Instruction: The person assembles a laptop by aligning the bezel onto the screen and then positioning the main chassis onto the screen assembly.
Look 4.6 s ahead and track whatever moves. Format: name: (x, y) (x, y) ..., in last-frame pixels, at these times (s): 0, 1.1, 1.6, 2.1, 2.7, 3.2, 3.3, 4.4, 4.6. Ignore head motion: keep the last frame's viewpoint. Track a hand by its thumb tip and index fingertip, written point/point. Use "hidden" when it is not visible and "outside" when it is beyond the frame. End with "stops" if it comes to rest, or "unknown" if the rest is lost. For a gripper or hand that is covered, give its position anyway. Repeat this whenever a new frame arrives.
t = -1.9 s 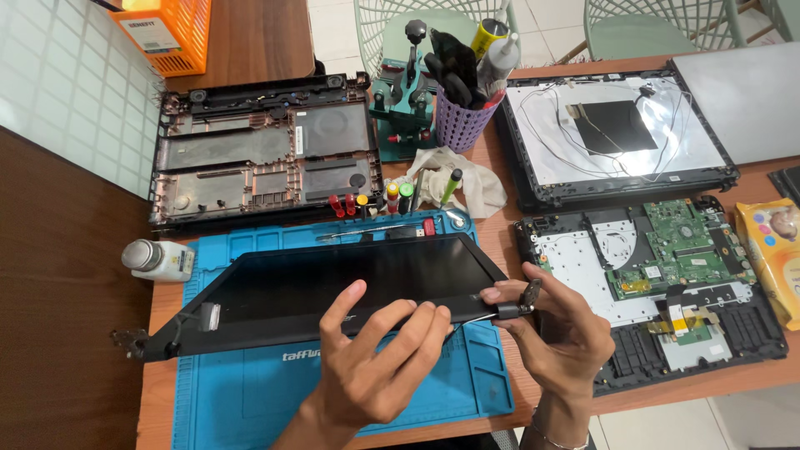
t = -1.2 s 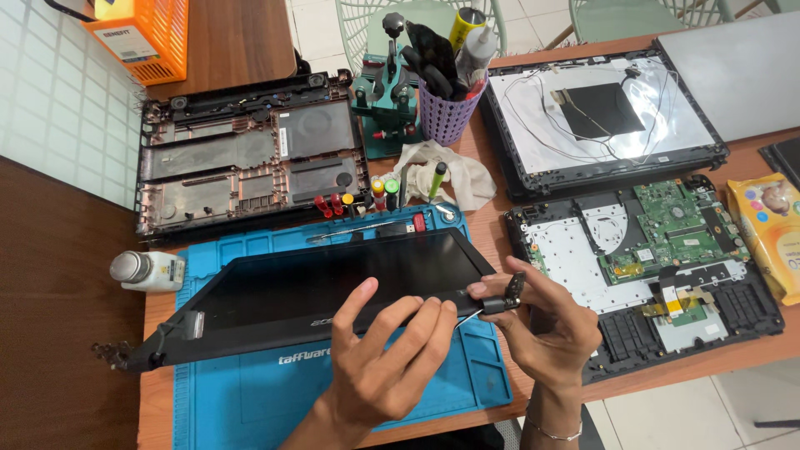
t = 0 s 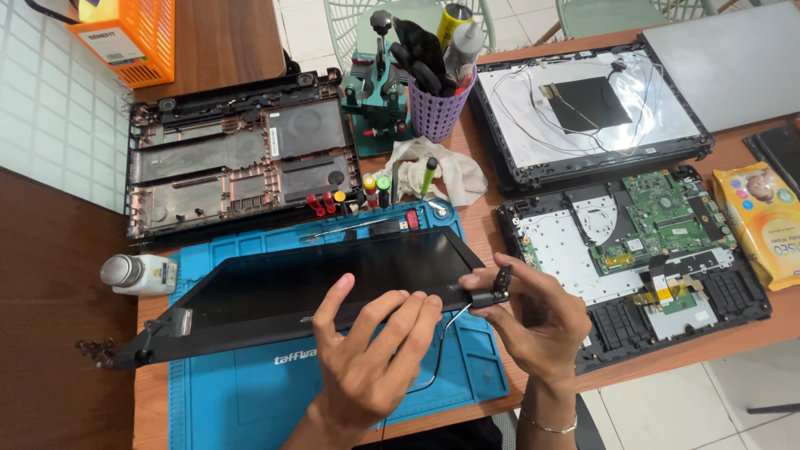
black Acer laptop screen assembly with bezel: (325, 288) (325, 288) (326, 289) (328, 291) (330, 318) (342, 330) (342, 327) (342, 315) (343, 314)
left hand: (429, 311)/(434, 301) (454, 324)/(459, 294) (480, 321)/(480, 289) (484, 330)/(480, 296) (431, 379)/(430, 364) (436, 405)/(433, 386) (438, 403)/(436, 383) (414, 394)/(418, 375) (386, 401)/(394, 383)
right hand: (473, 304)/(500, 253) (480, 310)/(492, 299) (480, 306)/(496, 302) (479, 316)/(496, 311) (492, 366)/(499, 356) (473, 362)/(460, 357) (468, 363)/(457, 364) (445, 365)/(448, 365) (448, 365)/(446, 367)

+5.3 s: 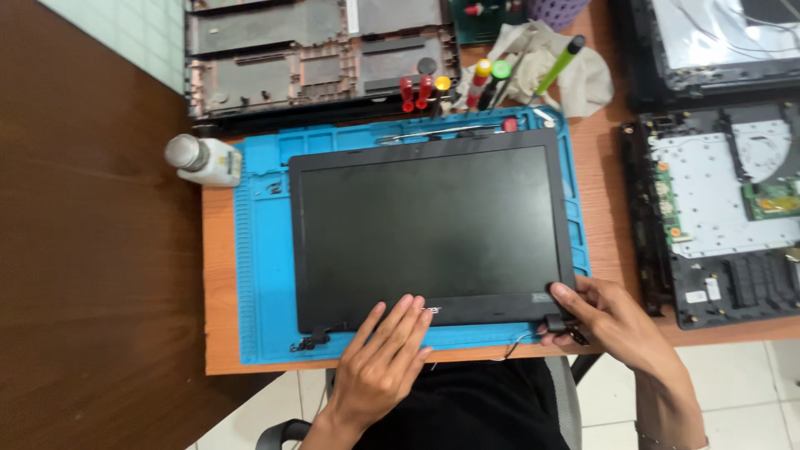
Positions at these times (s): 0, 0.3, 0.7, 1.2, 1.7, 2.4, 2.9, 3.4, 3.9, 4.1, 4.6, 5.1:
left hand: (426, 344)/(426, 310) (415, 341)/(413, 310) (470, 338)/(480, 314) (527, 329)/(546, 306) (535, 330)/(549, 309) (529, 330)/(547, 309) (526, 330)/(543, 309) (526, 330)/(542, 311) (529, 329)/(543, 310) (528, 332)/(541, 313) (525, 334)/(538, 315) (524, 329)/(542, 308)
right hand: (555, 283)/(552, 307) (567, 286)/(554, 284) (558, 304)/(563, 302) (568, 293)/(568, 304) (565, 283)/(564, 269) (556, 246)/(554, 247) (553, 227)/(550, 227) (551, 206)/(546, 213) (544, 179)/(544, 176) (546, 181)/(543, 188) (544, 149)/(548, 150) (547, 139)/(546, 151)

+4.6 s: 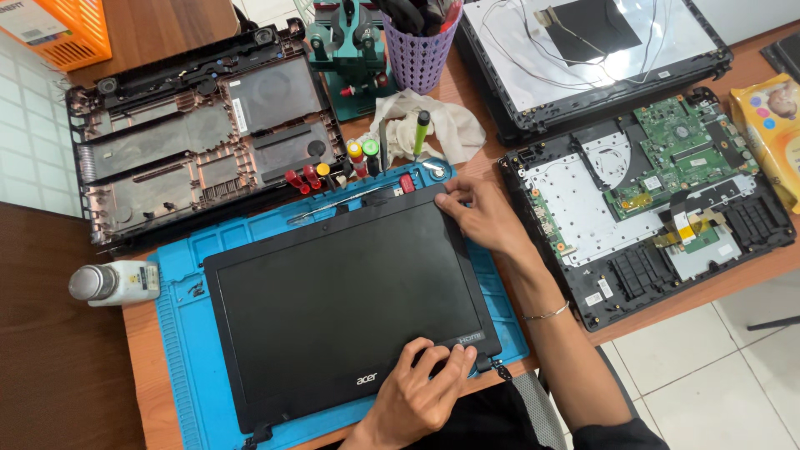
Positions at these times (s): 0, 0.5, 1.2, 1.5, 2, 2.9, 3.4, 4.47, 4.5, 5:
left hand: (463, 370)/(468, 349) (459, 366)/(469, 342) (458, 362)/(466, 338) (418, 365)/(415, 345) (222, 335)/(205, 323) (204, 308)/(206, 318) (189, 276)/(204, 285) (216, 285)/(202, 271) stops
right hand: (436, 196)/(444, 194) (438, 186)/(444, 194) (472, 286)/(472, 271) (472, 279)/(478, 268) (472, 271)/(478, 268) (474, 251)/(473, 260) (466, 201)/(455, 208) (441, 199)/(447, 187) (441, 199)/(447, 187) (436, 201)/(445, 193)

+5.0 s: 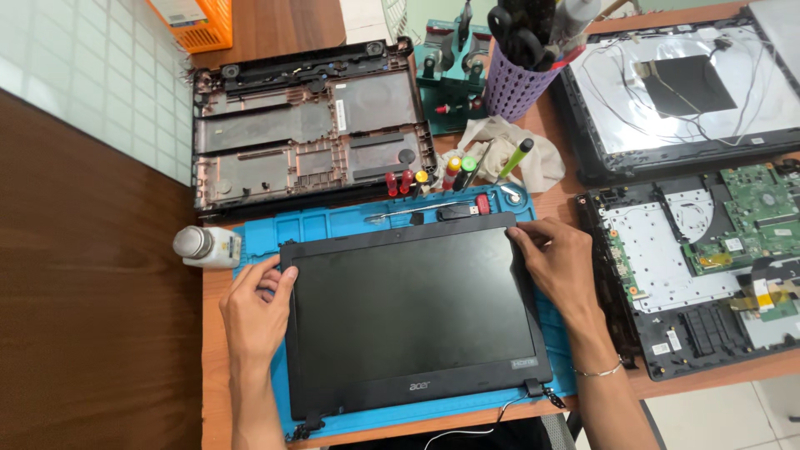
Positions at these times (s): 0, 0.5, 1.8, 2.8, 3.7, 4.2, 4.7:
black Acer laptop screen assembly with bezel: (409, 310) (402, 313) (399, 313) (398, 312) (400, 314) (399, 316) (392, 315)
left hand: (293, 270)/(278, 257) (291, 269)/(277, 258) (279, 268)/(276, 259) (303, 270)/(305, 260) (293, 297)/(277, 286) stops
right hand: (512, 231)/(520, 225) (515, 232)/(518, 226) (525, 228)/(533, 231) (528, 233)/(532, 231) (510, 257)/(527, 247) (512, 255)/(527, 253) (519, 250)/(528, 247)

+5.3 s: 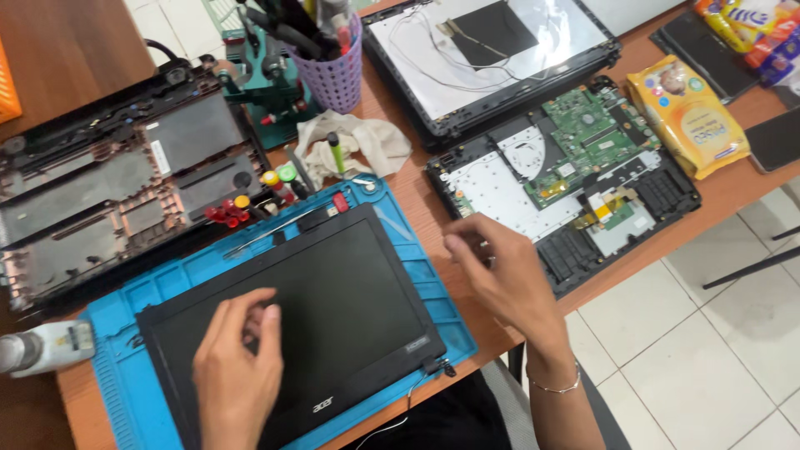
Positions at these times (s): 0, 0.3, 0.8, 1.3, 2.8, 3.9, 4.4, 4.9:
laptop main chassis with green motherboard: (562, 181) (562, 181) (538, 196) (535, 200) (362, 242) (329, 252) stops
left hand: (271, 310)/(267, 296) (409, 264)/(400, 250) (480, 223)/(458, 224) (477, 223)/(467, 231) (217, 352)/(228, 342) outside/(184, 445) (182, 448)/(172, 421) (180, 449)/(168, 423)
right hand: (450, 241)/(450, 234) (590, 191)/(597, 171) (659, 158)/(678, 142) (670, 152)/(678, 141) (549, 207)/(520, 181) (413, 268)/(383, 241) (413, 256)/(390, 224) (411, 257)/(392, 222)

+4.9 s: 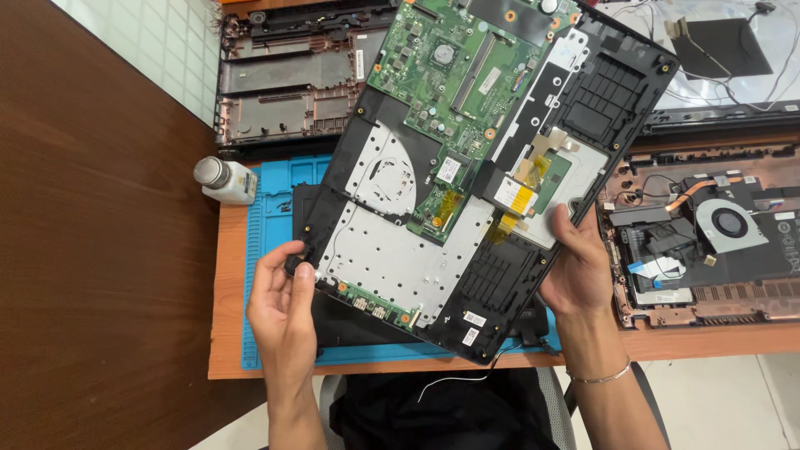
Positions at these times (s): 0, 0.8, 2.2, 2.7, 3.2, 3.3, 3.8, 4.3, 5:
laptop main chassis with green motherboard: (478, 181) (364, 255) (477, 236) (430, 226) (421, 238) (411, 245) (431, 238) (437, 237) (451, 219)
left hand: (307, 266)/(303, 244) (150, 386)/(115, 384) (350, 327)/(346, 305) (327, 294)/(319, 259) (305, 274)/(304, 247) (297, 277)/(303, 254) (231, 258)/(268, 239) (338, 245)/(354, 236) (274, 211)/(266, 181)
right hand: (563, 208)/(556, 171) (445, 268)/(431, 213) (528, 248)/(519, 208) (531, 250)/(516, 202) (614, 221)/(569, 196) (612, 224)/(573, 198) (612, 194)/(590, 169) (553, 113)/(535, 114) (533, 202)/(519, 157)

